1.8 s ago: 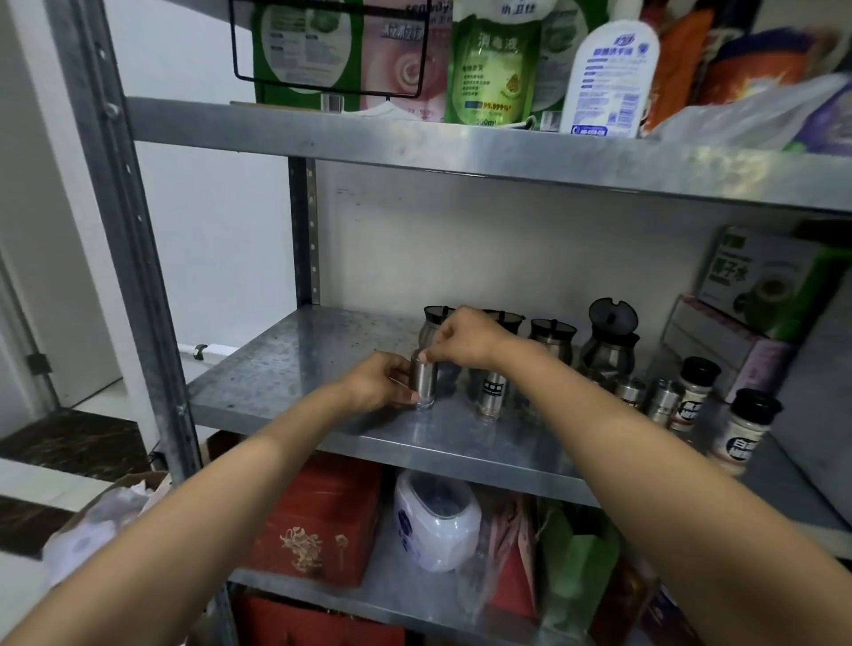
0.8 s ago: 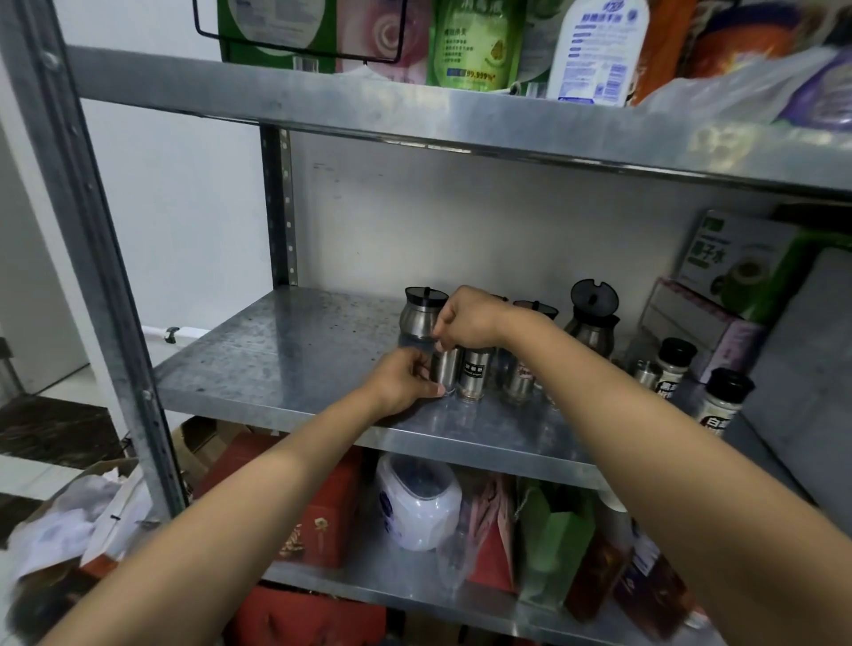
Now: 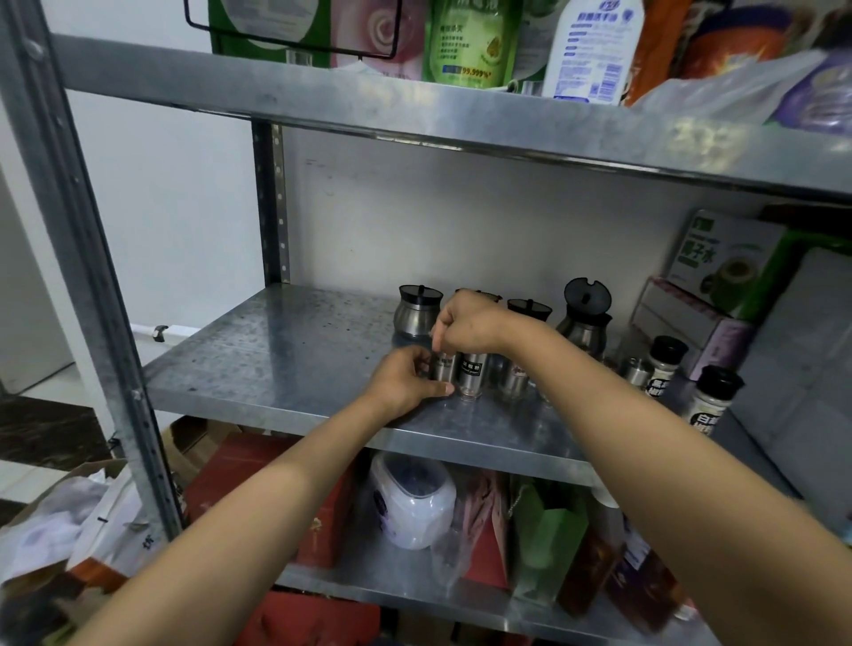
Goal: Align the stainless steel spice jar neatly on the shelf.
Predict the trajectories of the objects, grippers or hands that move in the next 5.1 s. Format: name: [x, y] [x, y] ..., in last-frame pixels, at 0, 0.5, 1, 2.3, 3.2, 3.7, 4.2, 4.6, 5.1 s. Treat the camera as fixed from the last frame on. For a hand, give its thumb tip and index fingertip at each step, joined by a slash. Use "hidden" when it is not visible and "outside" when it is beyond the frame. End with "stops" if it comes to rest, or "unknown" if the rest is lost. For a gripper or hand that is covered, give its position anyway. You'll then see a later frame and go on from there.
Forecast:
steel spice shaker with white label: hidden hidden hidden hidden [433, 316] [402, 356] stops
left hand: [455, 390]/[438, 367] [440, 382]/[432, 335] [495, 305]/[495, 293] [518, 296]/[523, 290] [411, 299]/[418, 291] [385, 365]/[393, 343] [407, 377]/[392, 357] [417, 372]/[392, 356] [415, 371]/[402, 352]
right hand: [442, 347]/[434, 350] [472, 313]/[471, 319] [561, 323]/[572, 319] [581, 361]/[567, 357] [429, 302]/[440, 292] [397, 349]/[404, 330] [395, 342]/[401, 338] [382, 338]/[399, 330] [393, 336]/[409, 332]

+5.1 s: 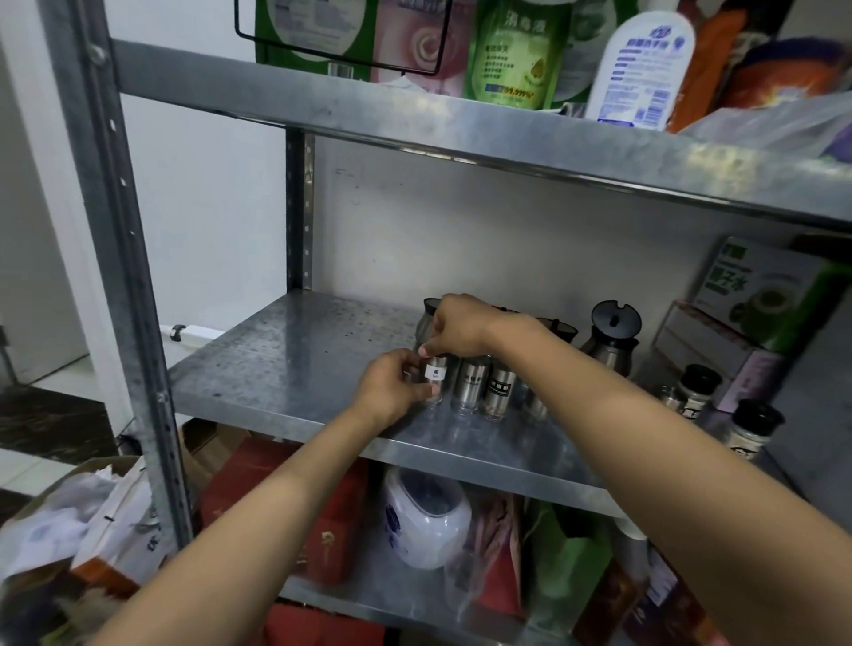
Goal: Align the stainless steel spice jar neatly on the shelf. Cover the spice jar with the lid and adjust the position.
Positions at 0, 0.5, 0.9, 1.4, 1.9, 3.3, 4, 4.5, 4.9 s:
black notched jar lid: [615, 320] [615, 320] [615, 320] [615, 320] [622, 321] [633, 351] [622, 349] stops
left hand: [441, 389]/[428, 368] [425, 367]/[413, 327] [478, 330]/[481, 299] [568, 322]/[578, 305] [606, 327]/[616, 309] [621, 349]/[624, 357] [595, 340]/[606, 346] [585, 337]/[608, 336] [586, 333]/[608, 334]
right hand: [421, 352]/[439, 349] [449, 316]/[460, 333] [538, 329]/[541, 341] [656, 336]/[640, 339] [643, 322]/[646, 316] [646, 354]/[637, 348] [629, 350]/[639, 356] [626, 347]/[651, 344] [615, 343]/[647, 342]

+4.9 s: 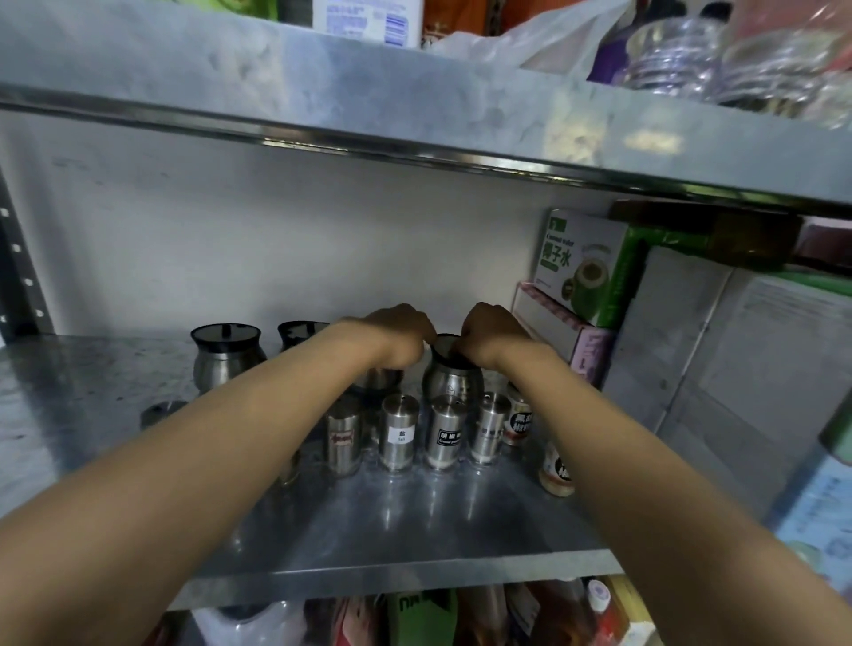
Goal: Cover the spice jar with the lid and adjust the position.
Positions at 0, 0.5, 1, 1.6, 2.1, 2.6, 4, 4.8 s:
left hand: [406, 340]/[436, 336] [335, 316]/[347, 319] [333, 333]/[364, 331] [333, 335]/[363, 337] [332, 346]/[364, 330] [325, 342]/[369, 322] [269, 333]/[293, 324] [256, 333]/[288, 325]
right hand: [444, 345]/[473, 340] [407, 321]/[400, 328] [377, 331]/[372, 326] [384, 341]/[385, 340] [387, 339]/[398, 339] [389, 338]/[402, 337] [327, 332]/[336, 339] [318, 332]/[315, 334]

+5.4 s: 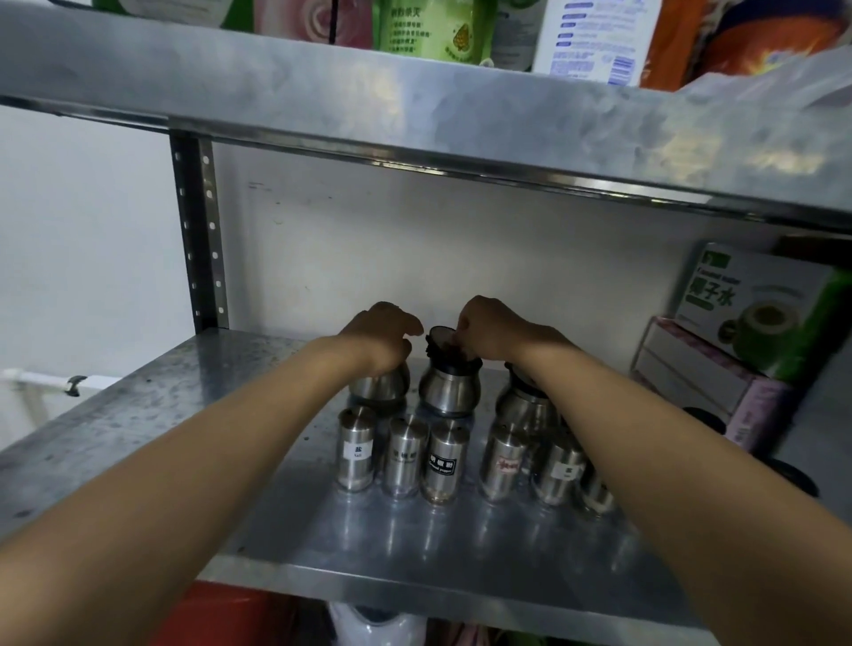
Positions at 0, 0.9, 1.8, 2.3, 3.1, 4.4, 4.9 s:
black notched jar lid: [449, 344] [448, 355] [447, 355] [456, 360] hidden hidden hidden
left hand: [405, 340]/[421, 325] [413, 343]/[432, 339] [409, 347]/[430, 334] [406, 359]/[438, 336] [345, 349]/[356, 335] [363, 352]/[364, 346] [364, 353]/[369, 343]
right hand: [441, 336]/[475, 342] [450, 351]/[470, 349] [447, 350]/[468, 351] [458, 351]/[476, 356] [390, 333]/[386, 336] [385, 351]/[394, 354] [393, 344]/[403, 345]

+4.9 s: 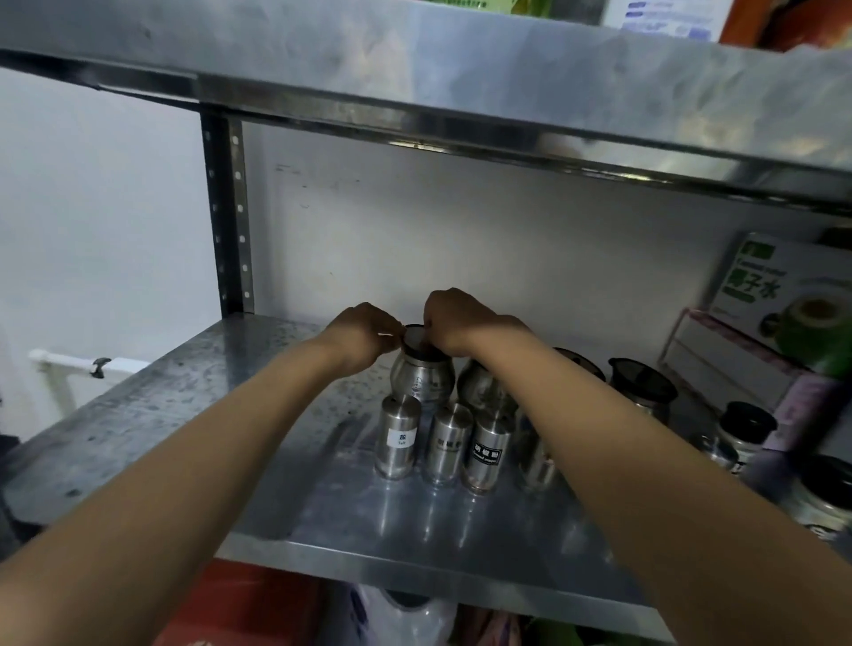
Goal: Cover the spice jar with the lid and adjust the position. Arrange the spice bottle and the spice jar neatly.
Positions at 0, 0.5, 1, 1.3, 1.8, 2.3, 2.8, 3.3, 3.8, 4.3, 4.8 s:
steel spice shaker with small lettering: hidden hidden hidden [703, 480] [703, 480] [703, 480] [703, 480] [703, 480] [703, 480] [703, 480] [721, 485]
black pepper bottle with black cap: [739, 437] [739, 437] [739, 437] [739, 437] [739, 437] [762, 464] [762, 468] [814, 495] [851, 515] outside outside
white pepper bottle with black cap: [821, 499] [821, 499] [821, 499] [821, 499] [821, 499] outside outside outside outside outside outside
left hand: [399, 340]/[403, 330] [405, 319]/[415, 309] [513, 334]/[517, 327] [671, 387]/[656, 383] [827, 446]/[805, 448] [798, 430]/[792, 390] [767, 431]/[766, 418] [783, 446]/[790, 434] [812, 454]/[795, 412] [734, 443]/[727, 408] [684, 468]/[652, 439]
right hand: [427, 332]/[439, 333] [439, 324]/[456, 327] [552, 348]/[559, 353] [769, 427]/[780, 461] outside [841, 507]/[831, 476] [834, 486]/[828, 469] [834, 478]/[817, 458] [832, 484]/[825, 433] [831, 457]/[802, 392] [711, 463]/[707, 435]

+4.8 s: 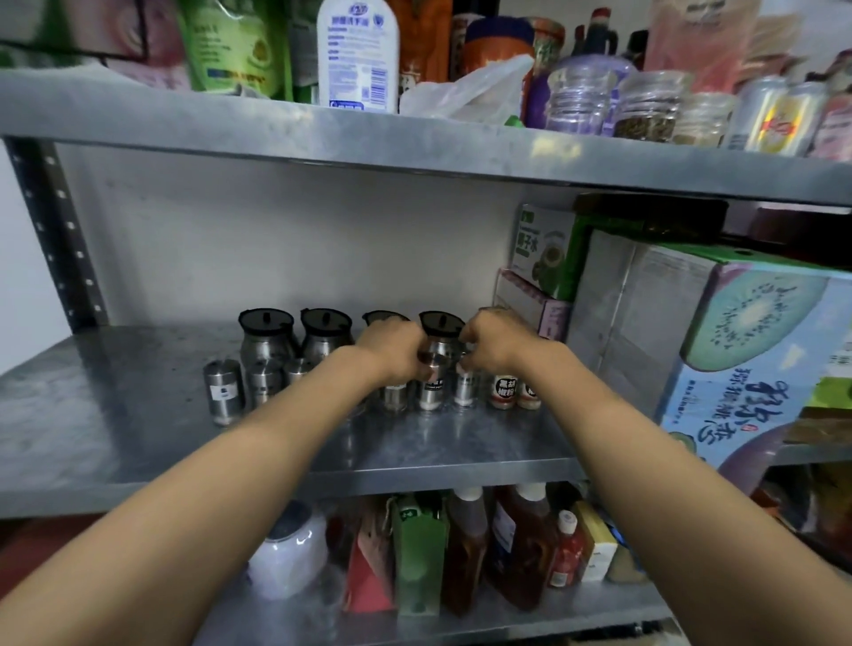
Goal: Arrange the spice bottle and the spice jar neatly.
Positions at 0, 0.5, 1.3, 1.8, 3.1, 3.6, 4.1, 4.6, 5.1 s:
steel spice shaker with dark lettering: [266, 384] [266, 384] [266, 384] hidden hidden [250, 399] [264, 394] [314, 386] [327, 381]
steel spice shaker with black label: [298, 373] [298, 373] [298, 373] [298, 373] [298, 373] [290, 396] [298, 391] [351, 382] [359, 380]
steel spice shaker with red label: [350, 385] [350, 385] [350, 385] [350, 391] [389, 381] hidden hidden hidden hidden
steel spice shaker with white label: [395, 394] [395, 394] [395, 394] [392, 384] [416, 382] hidden hidden hidden hidden
left hand: [439, 374]/[423, 359] [439, 371]/[430, 357] [406, 349]/[412, 333] [366, 374]/[353, 355] [377, 359]/[375, 343] [262, 382]/[266, 358] [276, 383]/[280, 365] [331, 375]/[331, 356] [336, 374]/[336, 352]
right hand: [458, 367]/[461, 350] [469, 372]/[470, 362] [449, 354]/[446, 336] [394, 373]/[396, 364] [409, 358]/[413, 351] [282, 382]/[300, 368] [306, 378]/[317, 375] [361, 366]/[359, 366] [373, 360]/[368, 354]

